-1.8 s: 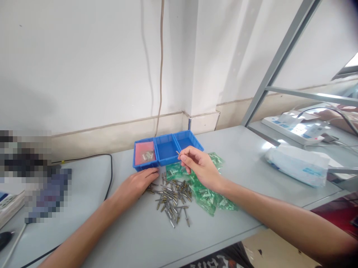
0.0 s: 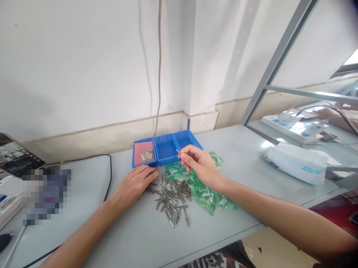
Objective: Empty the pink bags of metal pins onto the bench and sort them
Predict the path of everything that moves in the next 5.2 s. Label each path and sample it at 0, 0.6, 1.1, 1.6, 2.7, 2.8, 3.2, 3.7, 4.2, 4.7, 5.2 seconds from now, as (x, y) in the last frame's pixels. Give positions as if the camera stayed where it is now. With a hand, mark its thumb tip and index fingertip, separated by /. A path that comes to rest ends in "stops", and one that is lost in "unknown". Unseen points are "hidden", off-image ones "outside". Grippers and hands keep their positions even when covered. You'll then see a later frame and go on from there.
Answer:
silver metal pin: (178, 151) (179, 151) (178, 153) (177, 154) (176, 156) (176, 156) (173, 160) (174, 159) (175, 156) (175, 156) (174, 169)
left hand: (150, 178)/(159, 176) (150, 177)/(159, 174) (150, 177)/(159, 175) (152, 177)/(158, 175) (155, 176)/(159, 174) (155, 177)/(159, 175) (157, 176)/(160, 175) (161, 176)/(164, 179) stops
right hand: (181, 153)/(182, 159) (181, 154)/(181, 159) (178, 158)/(180, 160) (180, 158)/(180, 161) (179, 160)/(177, 164) (178, 159)/(178, 162) (176, 163)/(179, 164) (176, 164)/(179, 164) (178, 159)/(177, 162) (176, 160)/(178, 163) (176, 168)/(177, 170)

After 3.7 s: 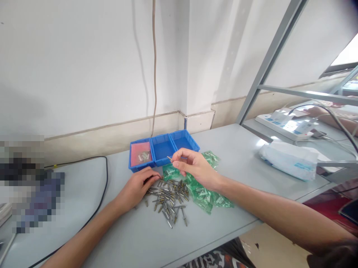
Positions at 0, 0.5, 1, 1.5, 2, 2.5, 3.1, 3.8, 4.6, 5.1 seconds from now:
silver metal pin: (170, 159) (172, 156) (171, 156) (171, 169) (172, 158) (171, 159) (170, 169) (173, 160) (172, 170) (173, 155)
right hand: (173, 164)/(176, 163) (174, 159)/(174, 162) (173, 161)/(175, 163) (173, 168)/(174, 170) (173, 161)/(176, 162) (175, 161)/(176, 163) (171, 168)/(174, 170) (173, 160)/(176, 163) (173, 169)/(175, 172) (175, 156)/(176, 164)

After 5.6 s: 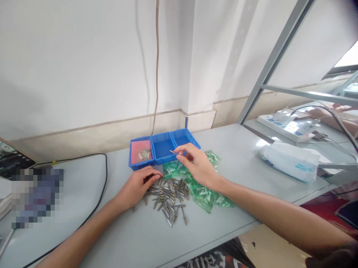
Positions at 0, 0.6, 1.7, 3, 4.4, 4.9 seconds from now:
silver metal pin: (174, 153) hidden hidden hidden (175, 163) (174, 167)
right hand: (178, 155)/(175, 153) (183, 152)/(175, 154) (169, 185)/(163, 187) (166, 180)/(168, 179) (180, 165)/(185, 169) (178, 166)/(183, 170)

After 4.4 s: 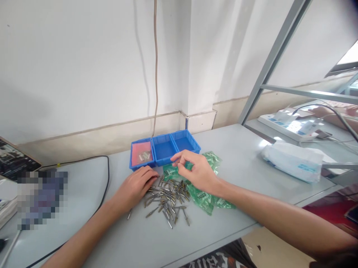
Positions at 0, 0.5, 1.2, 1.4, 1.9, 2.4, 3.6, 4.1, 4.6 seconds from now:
left hand: (155, 179)/(159, 178) (161, 178)/(164, 177) (163, 180)/(165, 178) (160, 179)/(165, 178) (156, 177)/(160, 176) stops

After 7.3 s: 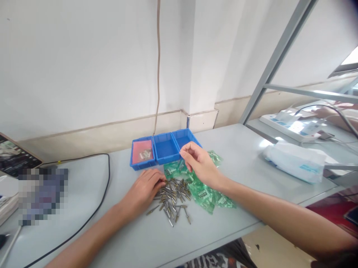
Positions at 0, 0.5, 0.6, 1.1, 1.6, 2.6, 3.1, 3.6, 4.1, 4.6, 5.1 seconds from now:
silver metal pin: hidden (179, 153) (179, 153) (177, 155) (177, 155) (174, 157) stops
silver metal pin: hidden (153, 168) (153, 167) (151, 163) (151, 173) (146, 180) stops
left hand: (164, 182)/(165, 184) (152, 170)/(153, 168) (152, 170)/(153, 167) (148, 166)/(148, 164) (148, 173)/(148, 175) (136, 180)/(138, 180) (134, 183)/(136, 185) (137, 183)/(139, 184) (139, 185)/(140, 186) (138, 183)/(138, 185) (137, 181)/(138, 179)
right hand: (180, 151)/(183, 156) (180, 152)/(177, 150) (179, 154)/(176, 151) (176, 159)/(176, 156) (177, 158)/(177, 154) (176, 158)/(176, 159) stops

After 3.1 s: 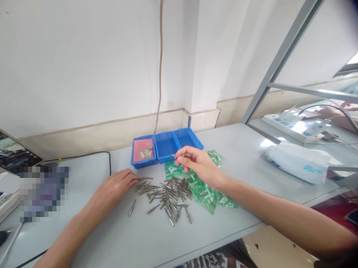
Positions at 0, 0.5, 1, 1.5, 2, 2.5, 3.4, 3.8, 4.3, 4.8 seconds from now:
small bunch of metal pins: hidden hidden hidden hidden hidden (144, 185) (143, 183) (141, 179) (141, 177) (139, 176)
left hand: (135, 181)/(137, 183) (138, 181)/(140, 182) (139, 184)/(141, 184) (139, 182)/(139, 183) (138, 180)/(139, 178) (139, 186)/(142, 186) (140, 185)/(141, 188) (140, 184)/(136, 186) (138, 182)/(137, 183) (138, 178)/(136, 181)

